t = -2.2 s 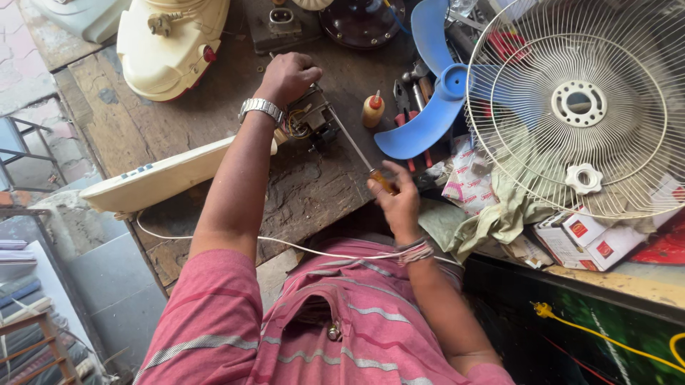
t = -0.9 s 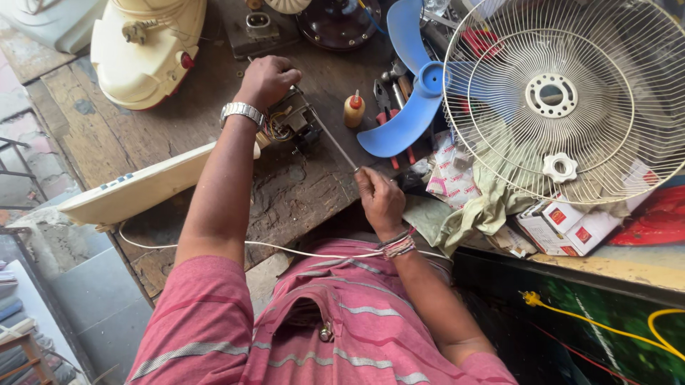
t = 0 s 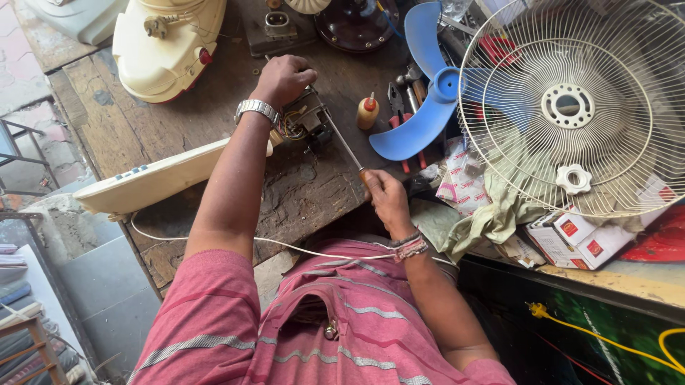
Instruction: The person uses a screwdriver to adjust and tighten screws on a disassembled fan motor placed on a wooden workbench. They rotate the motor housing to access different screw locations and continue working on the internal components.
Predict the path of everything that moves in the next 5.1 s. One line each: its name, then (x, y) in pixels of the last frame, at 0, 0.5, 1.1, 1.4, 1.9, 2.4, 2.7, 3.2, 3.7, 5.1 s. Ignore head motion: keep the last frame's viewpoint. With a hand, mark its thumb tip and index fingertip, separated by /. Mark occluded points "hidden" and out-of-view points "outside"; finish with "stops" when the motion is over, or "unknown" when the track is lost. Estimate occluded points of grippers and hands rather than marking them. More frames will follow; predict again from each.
amber-handled screwdriver: (353, 157) (342, 173) stops
right hand: (366, 174)/(362, 176) (355, 197)/(354, 188) (358, 191)/(353, 185) (364, 185)/(355, 185) (355, 188)/(352, 181) (361, 191)/(359, 181) (355, 190)/(350, 182) (360, 186)/(357, 178) (361, 190)/(357, 183) (365, 179)/(360, 170)

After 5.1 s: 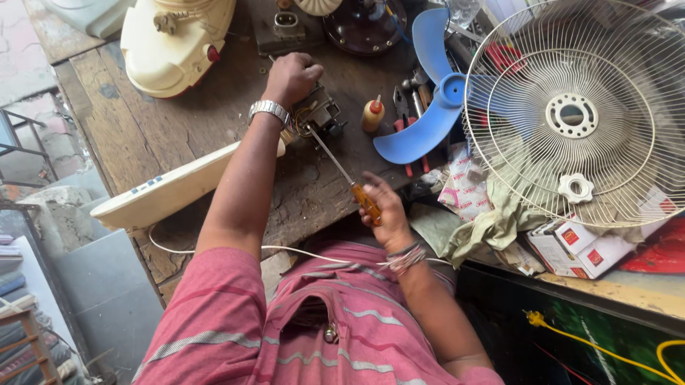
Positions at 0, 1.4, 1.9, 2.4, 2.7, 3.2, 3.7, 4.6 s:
amber-handled screwdriver: (345, 173) (360, 159) (347, 170) (344, 169) (344, 169) (344, 170) (345, 167) (340, 168)
fan motor with cream stand arm: (312, 112) (317, 102) (312, 107) (310, 110) (309, 109) (310, 109) (310, 111) (299, 107)
left hand: (317, 65)/(311, 68) (308, 56)/(303, 59) (311, 63)/(306, 63) (313, 66)/(309, 64) (314, 65)/(309, 64) (315, 64)/(309, 62) (314, 61)/(308, 61) (306, 142)/(269, 97)
right hand: (368, 183)/(363, 174) (393, 168)/(385, 165) (367, 184)/(353, 185) (364, 185)/(354, 188) (363, 185)/(353, 188) (364, 183)/(351, 187) (367, 179)/(366, 167) (354, 186)/(359, 172)

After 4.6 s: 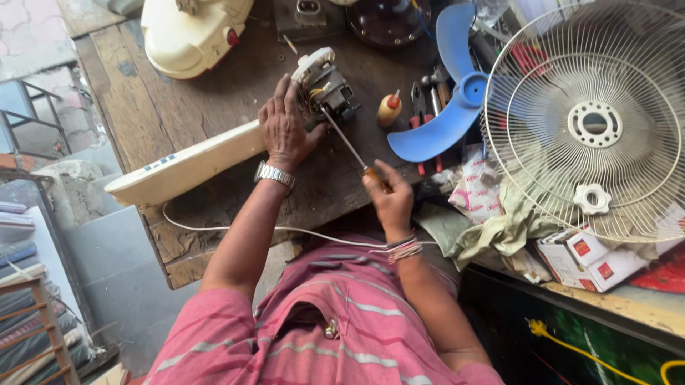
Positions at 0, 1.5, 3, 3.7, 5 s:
left hand: (326, 126)/(293, 77) (322, 117)/(292, 82) (328, 117)/(285, 72) (326, 118)/(286, 72) (325, 112)/(287, 65)
right hand: (370, 175)/(376, 161) (373, 171)/(374, 167) (378, 178)/(381, 166) (387, 171)/(378, 167) (371, 171)/(379, 155)

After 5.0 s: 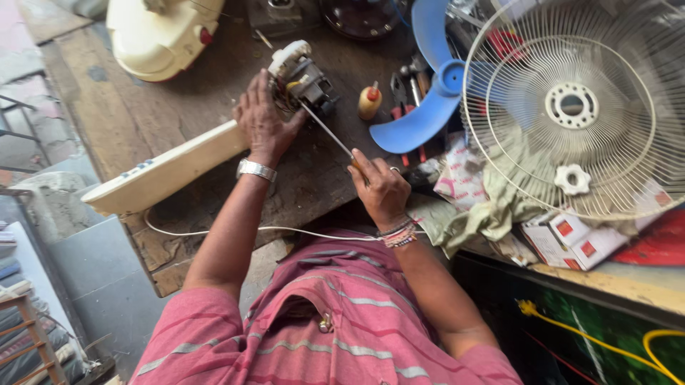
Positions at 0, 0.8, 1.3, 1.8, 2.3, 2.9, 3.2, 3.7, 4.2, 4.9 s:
right hand: (354, 169)/(361, 153) (356, 160)/(353, 156) (352, 162)/(354, 159) (352, 162)/(358, 155) (357, 164)/(357, 161) (360, 166)/(354, 164) (364, 163)/(362, 156) (358, 165)/(359, 162) (349, 170)/(351, 163) (367, 162)/(351, 163)

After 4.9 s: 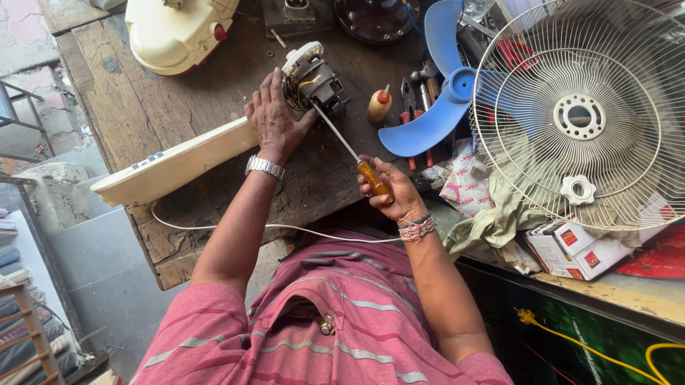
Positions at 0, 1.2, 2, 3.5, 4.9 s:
right hand: (377, 159)/(361, 160) (361, 171)/(357, 164) (370, 162)/(364, 156) (394, 170)/(393, 162) (368, 180)/(379, 162)

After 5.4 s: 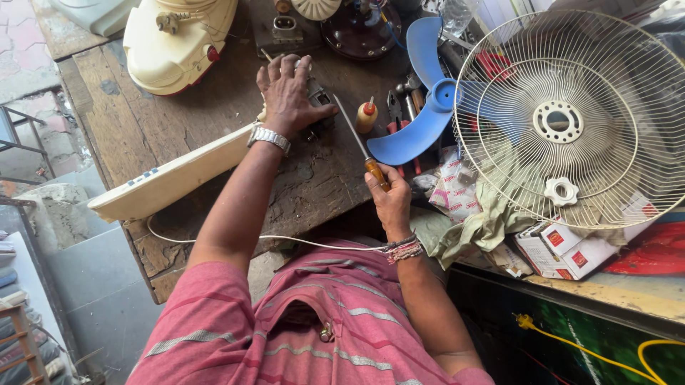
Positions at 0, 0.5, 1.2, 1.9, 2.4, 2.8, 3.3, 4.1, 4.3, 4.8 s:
amber-handled screwdriver: (362, 147) (350, 153) (351, 152) (347, 156) (340, 154) (343, 159) stops
fan motor with cream stand arm: (304, 102) (291, 103) (288, 104) (290, 104) (286, 100) stops
left hand: (336, 114)/(307, 56) (318, 120)/(307, 63) (317, 124)/(306, 64) (317, 125)/(308, 63) (342, 145)/(330, 142) (341, 145)/(346, 150) (334, 140)/(339, 138) (337, 139)/(338, 141) (333, 139)/(333, 134) (335, 143)/(339, 138)
right hand: (366, 173)/(371, 163) (359, 177)/(361, 167) (361, 176)/(365, 164) (361, 174)/(356, 169) (347, 174)/(350, 169) (361, 181)/(353, 184) (366, 186)/(353, 190) (358, 190)/(357, 183) (368, 186)/(353, 189) (367, 188)/(356, 187)

